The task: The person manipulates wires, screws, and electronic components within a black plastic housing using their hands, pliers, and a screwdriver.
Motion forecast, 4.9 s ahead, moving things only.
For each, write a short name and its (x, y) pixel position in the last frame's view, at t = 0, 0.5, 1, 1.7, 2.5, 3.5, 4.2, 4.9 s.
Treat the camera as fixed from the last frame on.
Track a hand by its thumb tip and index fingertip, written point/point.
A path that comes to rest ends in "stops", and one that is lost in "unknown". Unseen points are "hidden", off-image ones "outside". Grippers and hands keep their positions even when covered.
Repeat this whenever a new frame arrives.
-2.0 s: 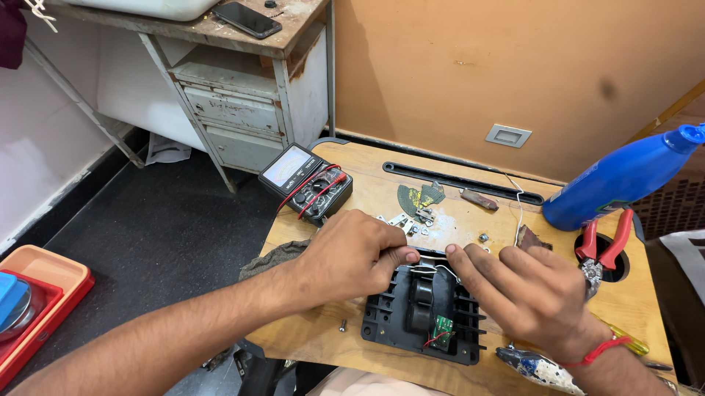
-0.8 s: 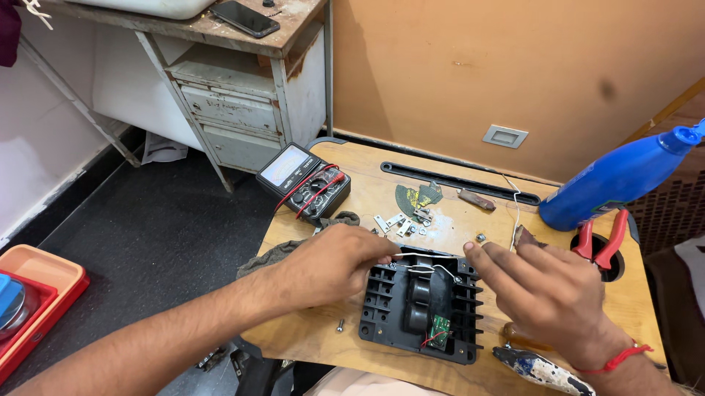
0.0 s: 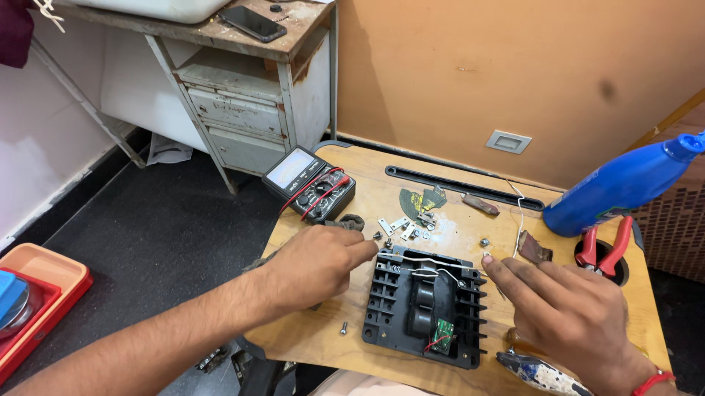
short white wire: (430, 261) (437, 273) (437, 277) (436, 287) (445, 278) (431, 286) (430, 278) (422, 294)
left hand: (344, 265)/(366, 253) (355, 279)/(393, 267) (368, 278)/(395, 277) (382, 291)/(393, 305) (402, 278)/(421, 283) (379, 303)/(404, 299) (400, 286)/(401, 284) (347, 303)/(359, 286)
right hand: (527, 289)/(492, 257) (526, 295)/(497, 259) (526, 295)/(499, 260) (519, 287)/(504, 265) (517, 286)/(484, 260) (509, 291)/(470, 262) (514, 300)/(472, 278) (517, 310)/(473, 284)

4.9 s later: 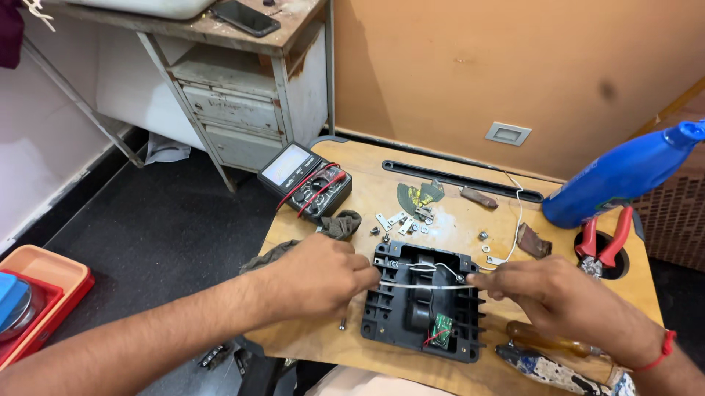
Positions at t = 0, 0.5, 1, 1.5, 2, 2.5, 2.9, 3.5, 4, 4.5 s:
short white wire: (421, 286) (429, 287) (429, 300) (455, 306) (435, 297) (478, 307) (534, 334) (525, 325) (504, 318) (494, 327)
left hand: (345, 297)/(357, 279) (354, 280)/(367, 255) (351, 300)/(355, 280) (416, 315)/(442, 283) (386, 297)/(387, 280) (333, 269)/(343, 253) (361, 281)/(368, 269) (381, 283)/(402, 266) (394, 288)/(401, 268) (389, 301)/(395, 268)
right hand: (517, 301)/(472, 275) (529, 303)/(495, 291) (532, 306)/(506, 298) (544, 314)/(522, 305) (515, 325)/(492, 302) (567, 356)/(548, 323) (647, 359)/(631, 338) (639, 346)/(618, 321) (584, 329)/(576, 326) (594, 349)/(572, 335)

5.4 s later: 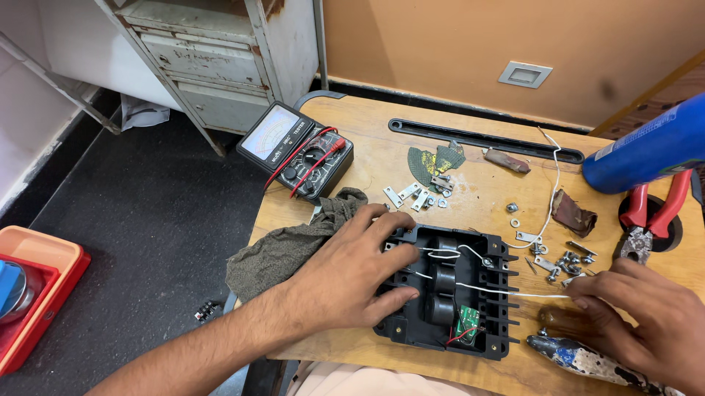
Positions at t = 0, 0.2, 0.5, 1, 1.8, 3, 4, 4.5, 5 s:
short white wire: (496, 291) (493, 292) (493, 296) (500, 296) (501, 310) (508, 304) hidden hidden (378, 237)
left hand: (409, 299)/(409, 254) (411, 296)/(407, 248) (413, 294)/(412, 265) (420, 287)/(421, 258) (425, 285)/(408, 228) (426, 290)/(420, 273) (434, 300)/(425, 244) (436, 263)/(439, 239) (443, 265)/(420, 243)
right hand: (583, 303)/(575, 288) (585, 304)/(579, 289) (581, 311)/(578, 289) (588, 305)/(583, 290) (593, 325)/(592, 311) (609, 330)/(601, 302) (435, 264)/(436, 252) (374, 224)/(367, 210) (474, 311)/(460, 279)

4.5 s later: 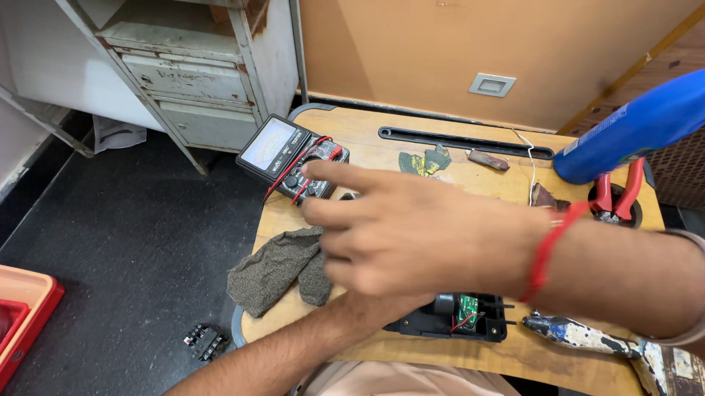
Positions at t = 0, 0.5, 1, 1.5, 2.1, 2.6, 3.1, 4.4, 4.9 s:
short white wire: hidden (376, 235) (383, 242) (384, 243) (376, 272) (371, 276) (344, 245) (406, 261) (412, 260)
left hand: (431, 255)/(433, 231) (439, 255)/(416, 237) (415, 254)/(403, 227) (395, 249)/(387, 232) (403, 314)/(385, 269) (383, 300)/(365, 260) (404, 296)/(396, 255) (380, 247)/(387, 249) (391, 236)/(395, 243)
right hand: (374, 220)/(368, 207) (470, 295)/(455, 266) (465, 293)/(445, 268) (474, 291)/(451, 275) (493, 320)/(460, 296) (467, 317)/(432, 294) (460, 299)/(432, 283) (453, 294)/(437, 284) (452, 300)/(438, 281)

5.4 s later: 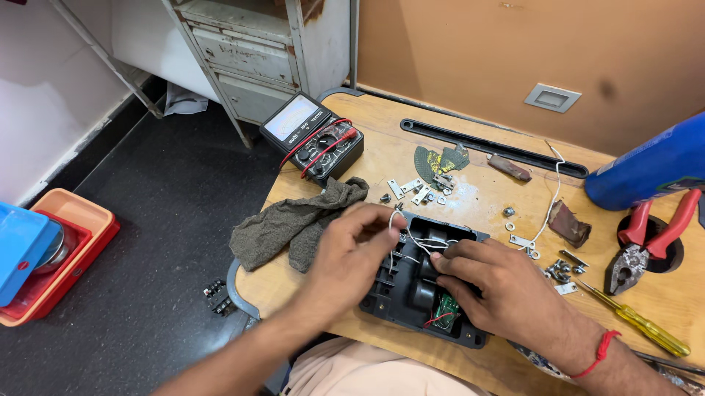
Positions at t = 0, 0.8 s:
short white wire: (408, 231) (417, 245)
left hand: (393, 231)/(401, 220) (381, 258)/(380, 248)

